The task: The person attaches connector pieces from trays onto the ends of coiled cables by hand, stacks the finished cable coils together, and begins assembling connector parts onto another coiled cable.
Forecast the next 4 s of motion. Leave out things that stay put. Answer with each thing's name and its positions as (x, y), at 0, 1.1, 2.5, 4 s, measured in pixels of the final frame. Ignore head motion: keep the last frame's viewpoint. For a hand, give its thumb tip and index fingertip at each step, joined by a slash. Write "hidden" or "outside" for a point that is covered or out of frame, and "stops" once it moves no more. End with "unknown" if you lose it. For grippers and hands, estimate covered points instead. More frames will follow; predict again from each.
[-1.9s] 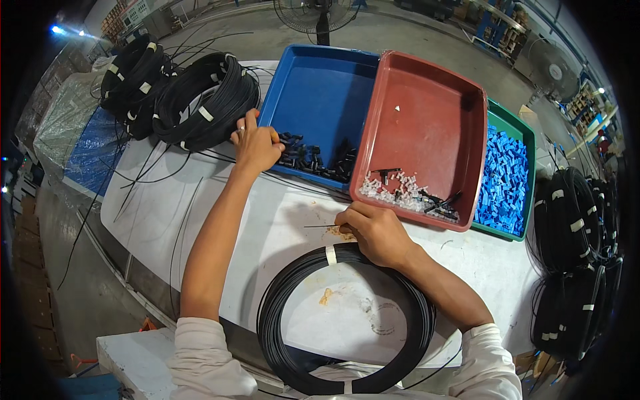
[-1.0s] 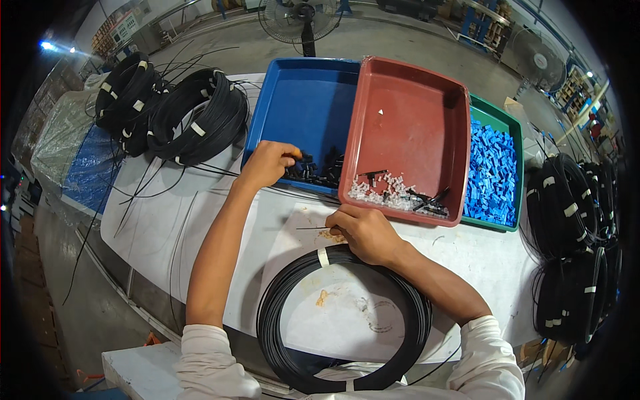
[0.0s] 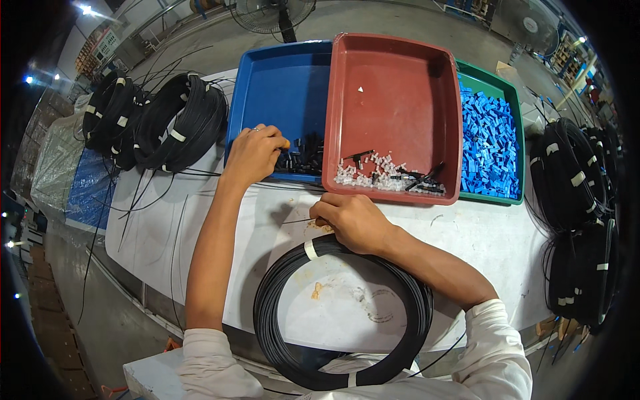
small black connector cap: hidden hidden (316, 221) (329, 225)
left hand: (273, 149)/(282, 144) (265, 146)/(266, 141) (315, 227)/(307, 204) (316, 229)/(309, 213)
right hand: (327, 224)/(320, 216) (337, 203)/(333, 200) (350, 227)/(344, 220) (347, 228)/(349, 222)

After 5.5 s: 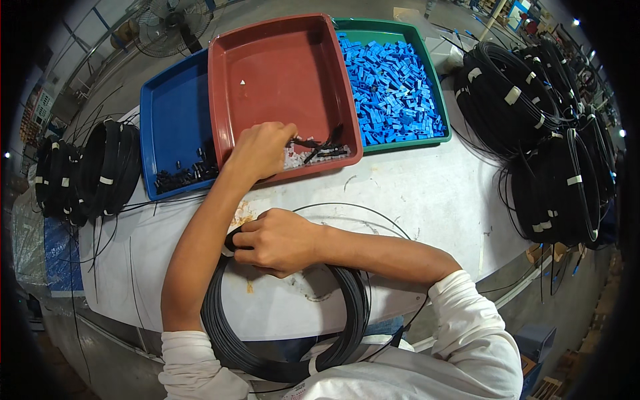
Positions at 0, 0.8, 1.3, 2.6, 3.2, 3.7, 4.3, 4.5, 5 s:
long black connector body: hidden hidden hidden hidden (243, 146) (230, 197) (243, 200) (247, 201) (250, 211)
left hand: (281, 147)/(289, 137) (244, 143)/(239, 139) (216, 227)/(202, 224) (248, 145)/(254, 126) (247, 155)/(253, 142) (243, 203)/(233, 184) (244, 207)/(232, 189) (245, 210)/(220, 177) (255, 226)/(249, 208)
right hand: (263, 265)/(248, 255) (254, 242)/(247, 232) (245, 198)/(246, 191) (272, 273)/(254, 259) (262, 254)/(254, 247) (265, 189)/(271, 184) (263, 200)/(269, 191) (270, 193)/(274, 185) (275, 200)/(273, 196)

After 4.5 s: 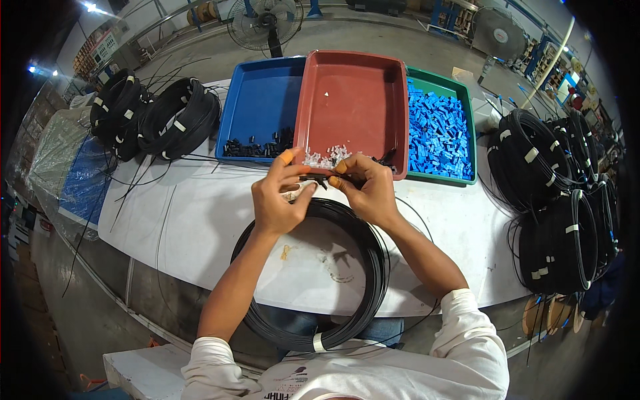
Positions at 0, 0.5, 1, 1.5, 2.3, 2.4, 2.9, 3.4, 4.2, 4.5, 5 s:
small black connector cap: hidden hidden hidden hidden hidden hidden hidden hidden hidden (333, 193) (318, 197)
long black connector body: (314, 178) (314, 187) (311, 194) (307, 184) (313, 193) (312, 193) (312, 191) (310, 194) (297, 192) (291, 192) (297, 195)
left hand: (311, 185)/(301, 152) (314, 200)/(315, 183) (314, 198)/(315, 179) (300, 189)/(302, 160) (299, 192)/(311, 168) (298, 192)/(310, 170) (305, 194)/(304, 176) (312, 196)/(310, 180) (312, 196)/(290, 177) (305, 193)/(280, 178) (308, 195)/(287, 177)
right hand: (334, 179)/(339, 173) (337, 184)/(339, 178) (331, 187)/(338, 180) (336, 188)/(337, 183) (336, 197)/(332, 192) (336, 196)/(331, 191) (334, 195)/(332, 191) (333, 197)/(330, 193) (336, 202)/(328, 187) (341, 199)/(338, 188) (330, 199)/(329, 196)

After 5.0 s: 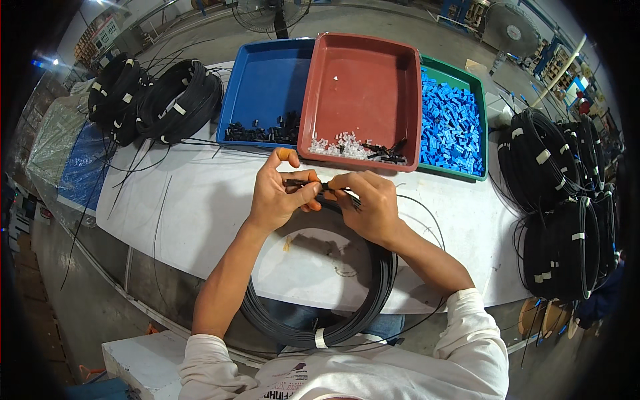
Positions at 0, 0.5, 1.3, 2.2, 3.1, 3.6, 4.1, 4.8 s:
long black connector body: (303, 184) (302, 190) (309, 182) (311, 180) (312, 181) (315, 188) (327, 193) (316, 178)
left hand: (315, 184)/(293, 165) (315, 192)/(302, 176) (313, 180)/(315, 175) (319, 180)/(313, 172) (311, 182)/(311, 177) (307, 181)/(313, 185) (310, 186)/(321, 191) (311, 176)/(316, 180)
right hand: (338, 190)/(338, 186) (338, 204)/(332, 202) (338, 187)/(333, 182) (338, 185)/(335, 176) (338, 187)/(332, 179) (332, 195)/(333, 186) (342, 195)/(339, 187) (335, 185)/(336, 176)

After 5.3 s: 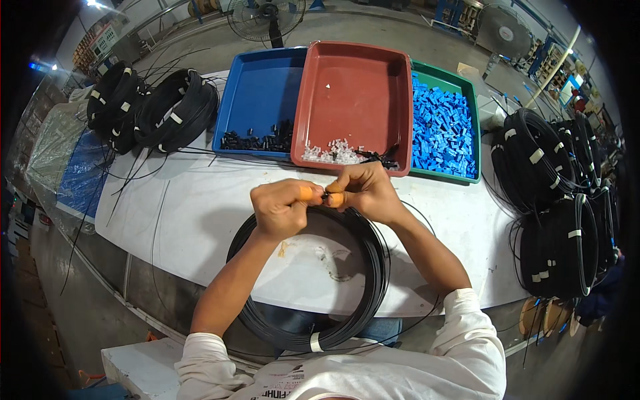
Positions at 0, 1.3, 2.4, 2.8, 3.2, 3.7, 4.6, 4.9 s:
small black connector cap: (327, 196) (323, 188) (327, 191) (325, 191) (324, 187) (324, 191) (328, 192) (329, 182)
long black connector body: (318, 195) (313, 188) (318, 191) (316, 191) (314, 188) (314, 191) (319, 192) (315, 182)
left hand: (305, 189)/(316, 190) (309, 185)/(315, 180) (310, 189)/(318, 189) (308, 188)/(315, 190) (310, 185)/(312, 184) (312, 187)/(315, 189) (305, 185)/(315, 191) (315, 182)/(312, 176)
right hand: (328, 200)/(331, 195) (340, 193)/(335, 189) (334, 200)/(334, 189) (339, 194)/(335, 189) (335, 198)/(334, 181) (339, 192)/(332, 189) (334, 195)/(333, 188) (334, 188)/(333, 178)

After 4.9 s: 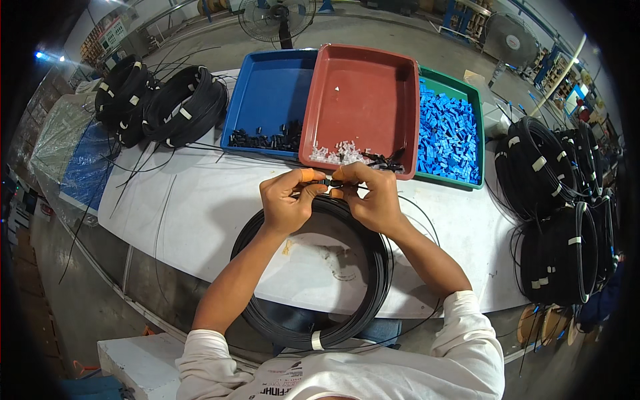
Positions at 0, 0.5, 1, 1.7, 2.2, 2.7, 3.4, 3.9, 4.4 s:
left hand: (321, 182)/(318, 177) (318, 179)/(315, 172) (320, 186)/(317, 178) (311, 184)/(317, 188) (313, 185)/(316, 192) (313, 178)/(307, 165) (311, 178)/(310, 172) (316, 185)/(312, 163) (333, 148)/(337, 141)
right hand: (339, 189)/(339, 179) (343, 185)/(339, 177) (345, 191)/(340, 188) (330, 196)/(333, 186) (337, 197)/(335, 189) (342, 183)/(338, 171) (348, 196)/(322, 179) (338, 195)/(323, 179) (328, 207)/(317, 195)

